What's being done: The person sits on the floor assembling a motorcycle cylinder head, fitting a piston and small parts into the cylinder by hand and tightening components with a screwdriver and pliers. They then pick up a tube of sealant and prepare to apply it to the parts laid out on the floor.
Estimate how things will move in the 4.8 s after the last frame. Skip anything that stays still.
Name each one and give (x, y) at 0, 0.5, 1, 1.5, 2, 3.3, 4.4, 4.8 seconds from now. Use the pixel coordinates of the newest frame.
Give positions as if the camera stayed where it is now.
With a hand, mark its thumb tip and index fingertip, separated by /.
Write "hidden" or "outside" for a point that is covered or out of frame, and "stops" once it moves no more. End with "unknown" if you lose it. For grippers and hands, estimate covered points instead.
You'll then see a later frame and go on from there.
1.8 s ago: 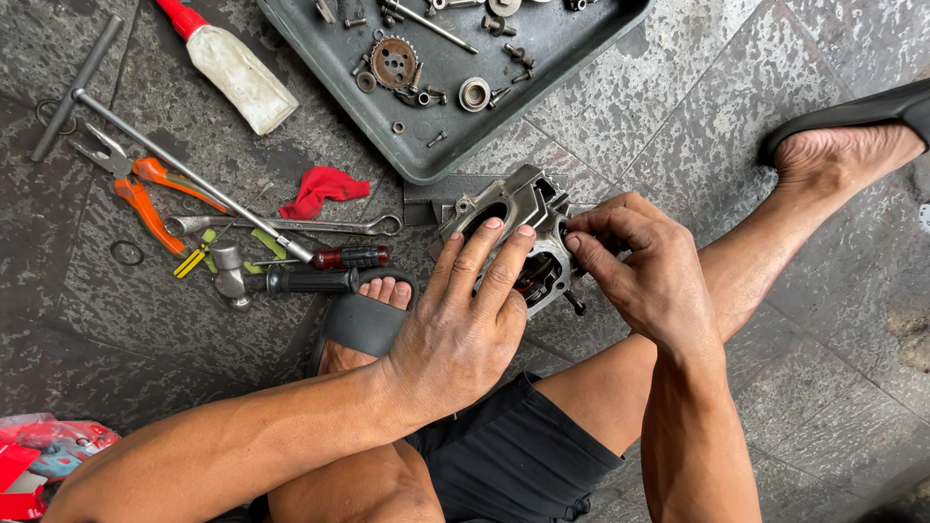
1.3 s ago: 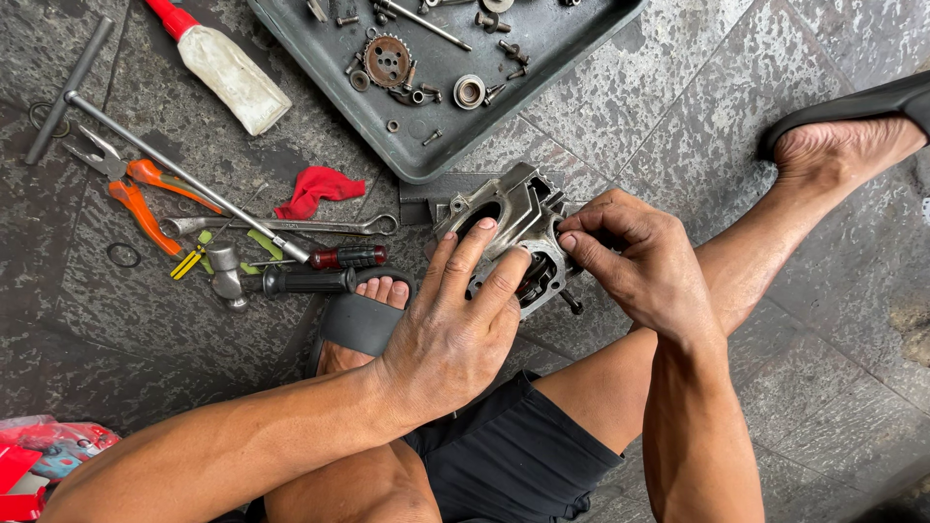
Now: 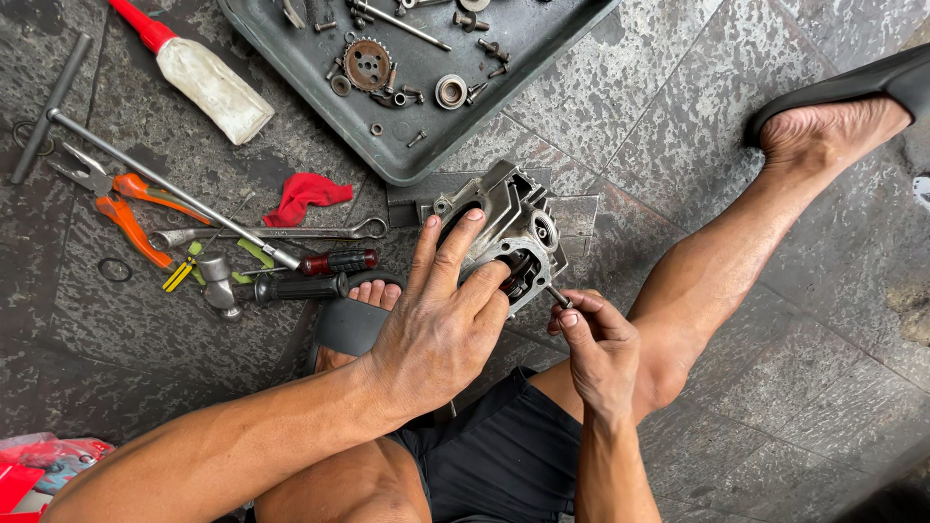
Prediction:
left hand: (494, 308)/(483, 305) (498, 310)/(486, 307) (491, 303)/(477, 302) (491, 303)/(476, 306) (488, 306)/(477, 306) (487, 305)/(475, 295) (494, 304)/(481, 282) (490, 299)/(484, 276)
right hand: (563, 313)/(561, 295) (565, 305)/(553, 291) (557, 307)/(547, 293) (554, 301)/(542, 294) (556, 250)/(553, 236) (557, 299)/(551, 287) (695, 298)/(655, 229) (700, 304)/(676, 226)

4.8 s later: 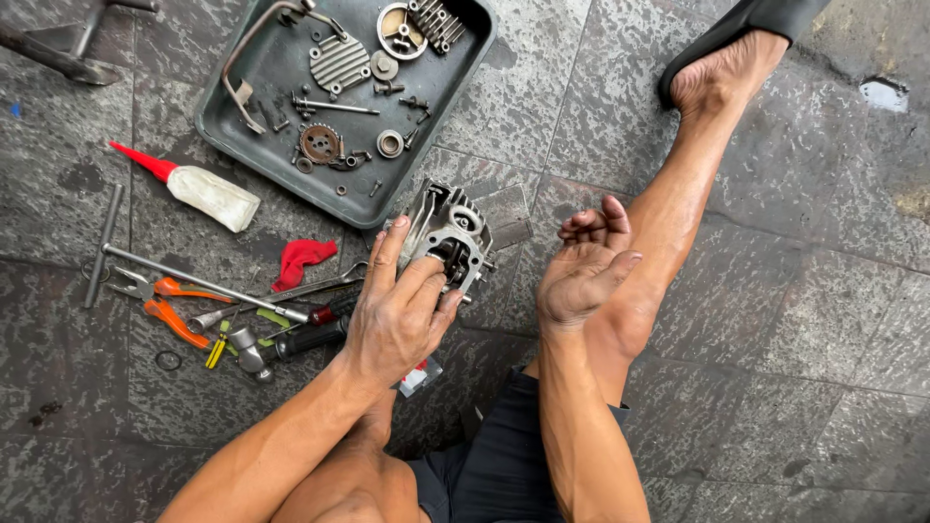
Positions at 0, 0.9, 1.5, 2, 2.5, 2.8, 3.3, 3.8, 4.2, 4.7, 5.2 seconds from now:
long dark bolt: (488, 266) (489, 261) (487, 264) (488, 265) (487, 263) (499, 269) (486, 309) stops
right hand: (640, 250)/(605, 192) (492, 271)/(492, 258) (487, 275)/(495, 260) (486, 275)/(500, 259) (497, 267)/(486, 271) (505, 280)/(507, 265) (493, 320)/(492, 307) (492, 320)/(489, 308) (500, 306)/(491, 329) (507, 295)/(491, 336) (476, 313)/(479, 303)

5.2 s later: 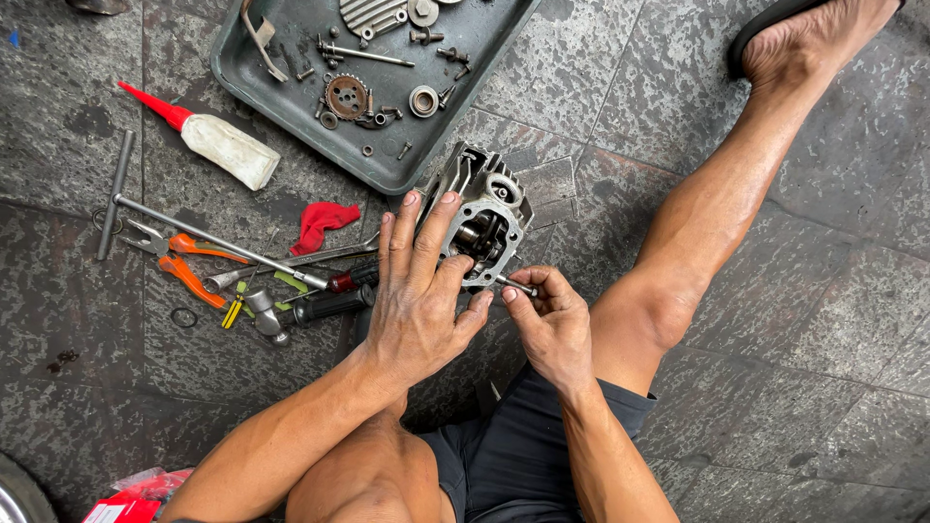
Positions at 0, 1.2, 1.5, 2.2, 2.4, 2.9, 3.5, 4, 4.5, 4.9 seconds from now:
long dark bolt: (522, 288) (507, 283) (506, 281) (502, 278) (503, 278) (502, 279) (504, 277) (518, 284) stops
small metal rocker arm: (381, 118) (381, 118) (381, 118) (381, 118) (381, 118) (381, 118) (381, 118) (379, 142) (377, 172) (375, 199)
left hand: (485, 301)/(468, 265) (488, 299)/(469, 268) (490, 300)/(470, 267) (488, 301)/(468, 264) (491, 300)/(472, 264) (494, 297)/(470, 265) (495, 293)/(469, 253) (394, 121)/(384, 100) (380, 107)/(383, 99) (397, 202)/(380, 185)
right hand: (508, 291)/(511, 280) (511, 283)/(511, 281) (511, 281)/(509, 280) (506, 285)/(508, 276) (506, 283)/(508, 276) (509, 282)/(510, 274) (521, 278)/(521, 264) (585, 271)/(578, 255) (586, 272)/(581, 258) (572, 270)/(572, 247)

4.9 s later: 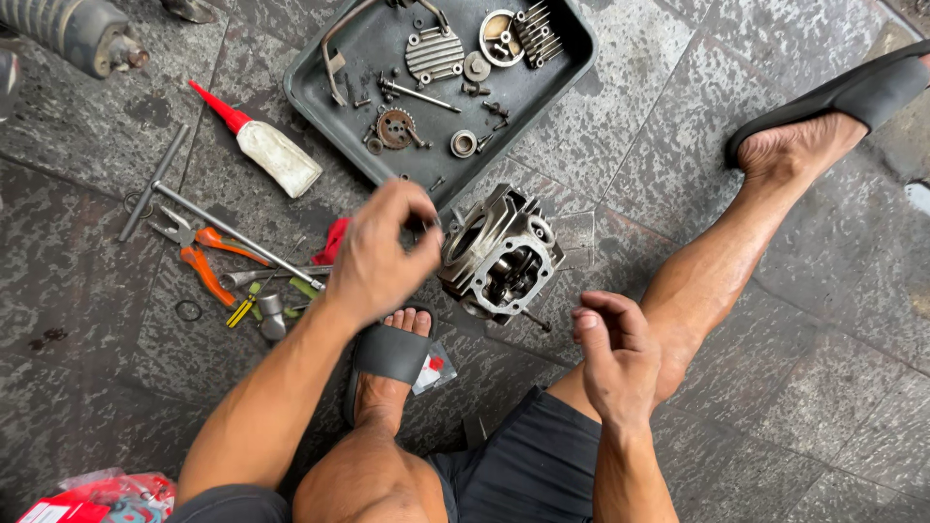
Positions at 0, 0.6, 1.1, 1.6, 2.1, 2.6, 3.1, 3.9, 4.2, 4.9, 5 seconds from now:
small metal rocker arm: (417, 225) (480, 358) (462, 342) (485, 360) (487, 345) (535, 293) (522, 260) (521, 255) (520, 254) (513, 264) (514, 263)
left hand: (440, 231)/(429, 214) (467, 360)/(465, 327) (468, 370)/(483, 350) (470, 374)/(482, 335) (465, 357)/(462, 340) (466, 332)/(459, 321) (478, 314)/(472, 303) (487, 311)/(478, 300) stops
right hand: (583, 317)/(583, 296) (475, 378)/(479, 361) (482, 376)/(487, 359) (508, 362)/(504, 349) (516, 340)/(513, 340) (554, 295)/(551, 290) (528, 261)/(525, 266) (524, 253)/(522, 265) (523, 249)/(520, 260) (515, 260)/(514, 275) (516, 259)/(514, 277)

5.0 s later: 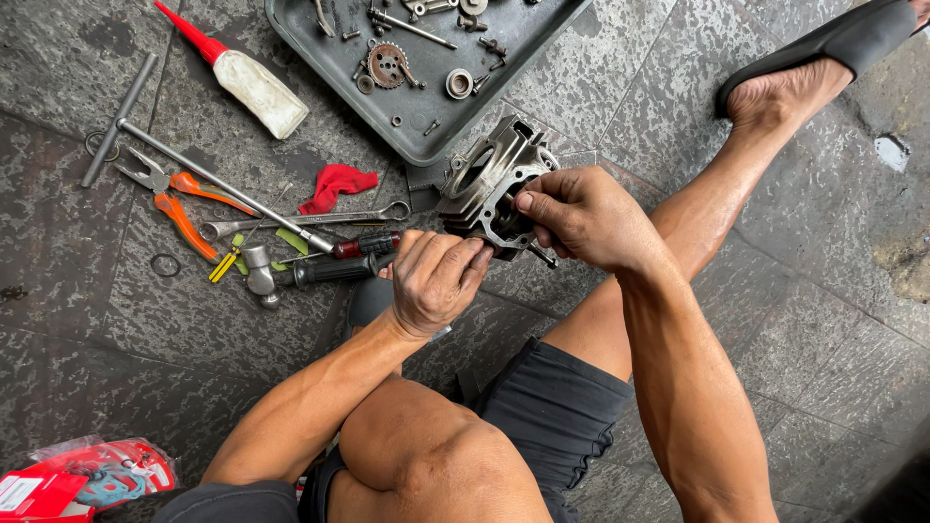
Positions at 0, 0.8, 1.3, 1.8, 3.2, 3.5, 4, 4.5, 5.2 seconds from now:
left hand: (487, 248)/(479, 240) (488, 245)/(485, 241) (483, 239)/(476, 225) (504, 222)/(490, 209) (488, 205)/(474, 204) (493, 207)/(477, 205) (508, 206)/(525, 178) (365, 210)/(361, 213) (404, 262)/(398, 241)
right hand: (517, 196)/(513, 217) (522, 197)/(513, 206) (519, 191)/(512, 210) (508, 191)/(502, 211) (519, 237)/(509, 221) (519, 226)/(520, 214) (568, 221)/(564, 205) (556, 273)/(552, 266) (473, 312)/(472, 295)

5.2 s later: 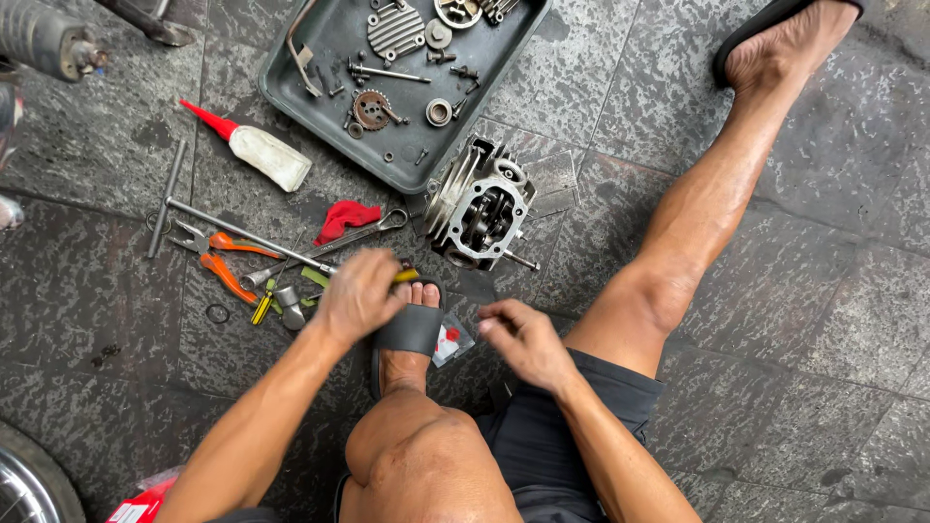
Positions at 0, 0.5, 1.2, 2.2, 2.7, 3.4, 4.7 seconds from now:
metal cylinder head: (480, 202) (480, 202) (480, 199) (479, 209) (481, 208) (499, 202) (496, 214)
yellow and black screwdriver: (403, 276) (599, 232) (545, 184) (546, 184) (551, 193) (531, 253) (532, 258)
left hand: (411, 284)/(401, 265) (487, 286)/(477, 264) (483, 247)/(488, 228) (470, 243)/(495, 230) (470, 247)/(498, 232) (482, 240)/(502, 233) (466, 246)/(484, 214)
right hand: (485, 323)/(484, 307) (580, 237)/(580, 217) (529, 193)/(529, 186) (534, 192)/(533, 186) (540, 200)/(541, 188) (517, 260)/(526, 235) (515, 262)/(524, 237)

